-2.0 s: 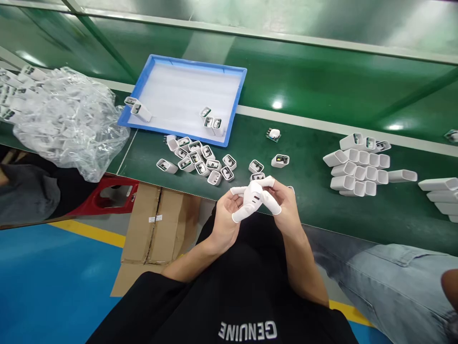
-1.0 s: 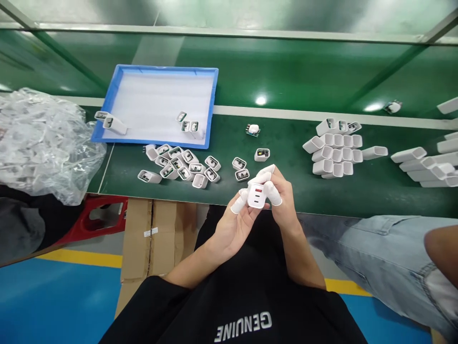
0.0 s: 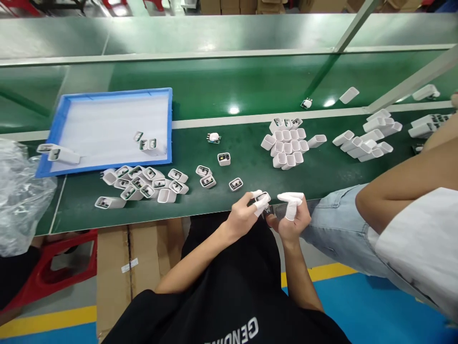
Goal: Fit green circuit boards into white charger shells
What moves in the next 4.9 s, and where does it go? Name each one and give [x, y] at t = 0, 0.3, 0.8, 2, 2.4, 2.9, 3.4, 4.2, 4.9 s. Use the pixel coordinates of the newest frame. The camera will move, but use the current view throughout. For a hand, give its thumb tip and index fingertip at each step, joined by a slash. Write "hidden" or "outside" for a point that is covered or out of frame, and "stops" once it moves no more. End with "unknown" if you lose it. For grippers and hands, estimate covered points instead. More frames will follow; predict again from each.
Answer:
white charger with board fitted: [262, 200] [258, 191] [265, 192] [238, 187] [182, 177] [178, 182] [195, 200] [213, 199] [219, 200]
white charger with board fitted: [154, 145] [154, 145] [154, 145] [154, 145] [154, 145] [154, 145] [154, 145] [154, 145] [142, 144]
left hand: [266, 205]/[265, 198] [261, 198]/[266, 198] [257, 198]/[268, 194] [229, 190]/[228, 184] [168, 178]/[169, 164] [161, 177]/[169, 174] [198, 208]/[197, 201] [212, 206]/[218, 201] [215, 207]/[221, 204]
right hand: [291, 200]/[278, 198] [286, 206]/[275, 206] [287, 205]/[276, 206] [284, 199]/[273, 203] [275, 187]/[265, 191] [271, 187]/[263, 191] [269, 188]/[262, 192] [256, 184]/[253, 187] [137, 147]/[151, 141]

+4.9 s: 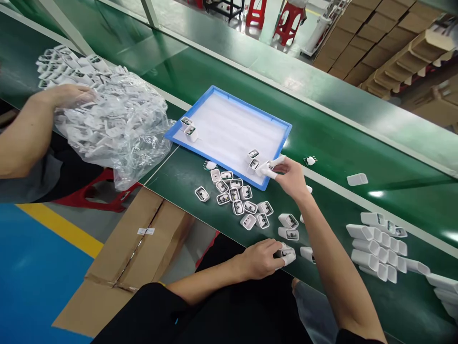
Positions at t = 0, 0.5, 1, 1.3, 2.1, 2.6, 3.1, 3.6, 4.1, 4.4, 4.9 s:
white charger with board fitted: [286, 253] [287, 254] [261, 218] [239, 191] [235, 184] [231, 178] [235, 181] [237, 181] [234, 156] [239, 154] [239, 154]
white charger with board fitted: [266, 168] [284, 168] [284, 168] [269, 169] [263, 170] [273, 169] [273, 166] [268, 168] [262, 170] stops
white charger shell: [357, 180] [357, 180] [357, 180] [357, 180] [357, 180] [357, 180] [357, 180] [357, 180] [357, 180] [287, 138] [280, 148]
green circuit board: [311, 161] [311, 161] [311, 161] [311, 161] [311, 161] [311, 161] [311, 161] [311, 161] [311, 161] [311, 161] [273, 150]
left hand: [278, 258]/[286, 259] [277, 258]/[289, 260] [251, 212]/[253, 203] [228, 191]/[231, 179] [226, 179]/[224, 175] [225, 176]/[218, 172] [230, 178]/[224, 175] [231, 178]/[225, 175] [240, 160]/[239, 149] [241, 158]/[243, 150] [243, 163]/[243, 151]
right hand: [263, 170]/[271, 168] [290, 157]/[283, 165] [292, 159]/[285, 166] [270, 170]/[275, 168] [261, 177]/[265, 169] [278, 165]/[273, 165] [280, 161]/[274, 162] [271, 168]/[271, 163] [289, 152]/[290, 146] [290, 140]/[294, 133] [287, 151]/[287, 144]

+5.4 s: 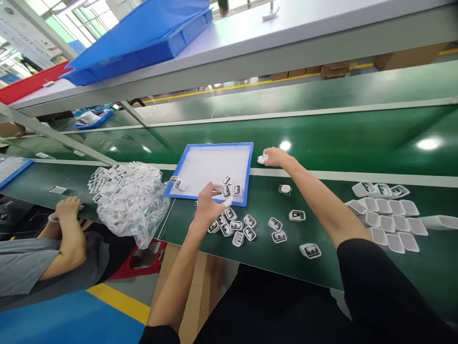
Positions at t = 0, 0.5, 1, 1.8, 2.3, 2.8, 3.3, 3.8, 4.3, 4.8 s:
white charger with board fitted: [225, 191] [254, 207] stops
white charger shell: [266, 157] [318, 182] [345, 262] [298, 265] [273, 261] [287, 258] [286, 255] [288, 254] [290, 254] [298, 255]
green circuit board: [260, 160] [297, 172] [311, 240] [295, 247] [311, 248] [311, 266] [304, 267] [304, 266] [299, 258] [300, 251]
left hand: [233, 198]/[228, 190] [254, 213]/[255, 205] [309, 237]/[315, 244] [307, 255]/[303, 256] [267, 242]/[291, 271] [291, 280]/[296, 252] [294, 280]/[300, 244] [298, 280]/[301, 243] [302, 283]/[301, 246] [308, 281]/[297, 240]
right hand: [264, 164]/[265, 160] [293, 177]/[296, 172] [319, 256]/[321, 235] [309, 261]/[292, 243] [310, 262]/[311, 238] [307, 284]/[310, 256] [298, 287]/[303, 257] [297, 286]/[304, 257] [296, 284]/[300, 245] [301, 272]/[304, 247]

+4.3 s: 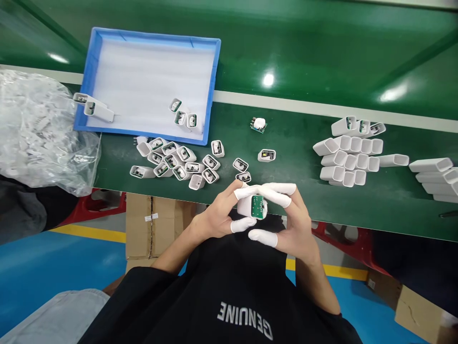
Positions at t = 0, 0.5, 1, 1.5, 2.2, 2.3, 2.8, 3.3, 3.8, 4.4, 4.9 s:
white charger shell: [246, 205] [254, 206] [266, 221] [267, 225] [268, 223] [268, 221] [275, 208] [296, 225] [317, 212] [312, 194] [321, 194]
green circuit board: [258, 206] [259, 197] [270, 208] [272, 219] [272, 209] hidden hidden hidden hidden hidden hidden
left hand: [257, 225]/[263, 191] [263, 221]/[260, 184] [260, 249]/[267, 200] [266, 242]/[274, 212] [267, 251]/[270, 210] [267, 253]/[267, 207] [277, 220]/[266, 199] [297, 238]/[290, 214] [304, 202]/[312, 203] [315, 198]/[317, 195] [317, 198]/[325, 197]
right hand: [250, 227]/[262, 192] [258, 214]/[266, 194] [266, 226]/[282, 208] [271, 224]/[278, 218] [270, 231]/[282, 214] [268, 232]/[280, 211] [281, 212]/[277, 200] [305, 223]/[293, 215] [338, 211]/[325, 212] [352, 202]/[339, 209] [349, 200]/[335, 207]

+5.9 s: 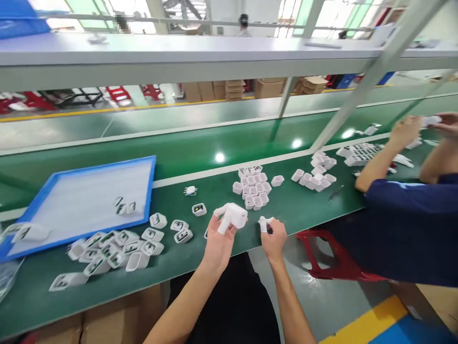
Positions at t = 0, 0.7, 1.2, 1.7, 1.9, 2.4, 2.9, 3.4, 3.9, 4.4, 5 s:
white charger shell: [238, 216] [204, 209] [213, 264] [197, 266] [193, 254] [196, 237] [217, 212] [222, 208] [215, 210] stops
white charger shell: [137, 261] [137, 261] [137, 261] [137, 261] [137, 261] [137, 261] [137, 261] [137, 261] [131, 262] [73, 306] [1, 307]
left hand: [230, 214]/[230, 209] [198, 210]/[201, 205] [210, 262]/[210, 255] [195, 258]/[197, 260] [186, 243]/[192, 247] [192, 231]/[190, 232] [190, 259]/[196, 260] [161, 280]/[152, 287] [143, 265]/[133, 265] [96, 303]/[75, 315] [89, 288]/[59, 294]
right hand: [262, 218]/[263, 229] [260, 218]/[260, 224] [222, 278]/[209, 249] [200, 281]/[194, 250] [197, 268]/[197, 239] [194, 234]/[197, 223] [213, 221]/[221, 204] [217, 208]/[221, 201] [166, 250]/[151, 245] [132, 262]/[134, 248] [118, 269]/[133, 252]

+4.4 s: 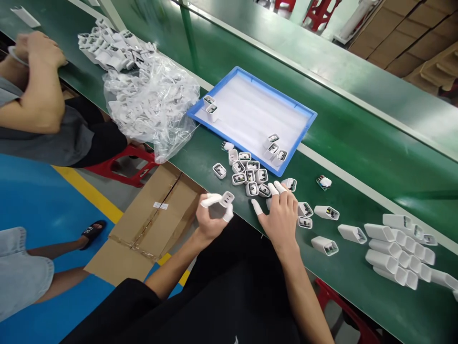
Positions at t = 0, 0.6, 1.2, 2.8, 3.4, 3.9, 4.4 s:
white charger shell: [227, 199] [205, 162] [205, 162] hidden hidden hidden hidden
bunch of white chargers: [243, 178] [243, 178] [235, 178] [402, 333] [456, 320] outside outside
bunch of white chargers: [267, 191] [262, 190] [256, 188] [414, 322] outside outside outside
left hand: [229, 204]/[217, 199] [224, 185]/[213, 174] [238, 187]/[237, 179] [423, 338]/[417, 343] outside/[455, 326] outside outside
right hand: [259, 200]/[266, 191] [245, 193]/[260, 191] [247, 192]/[254, 188] [407, 314]/[426, 326] [457, 335]/outside outside outside

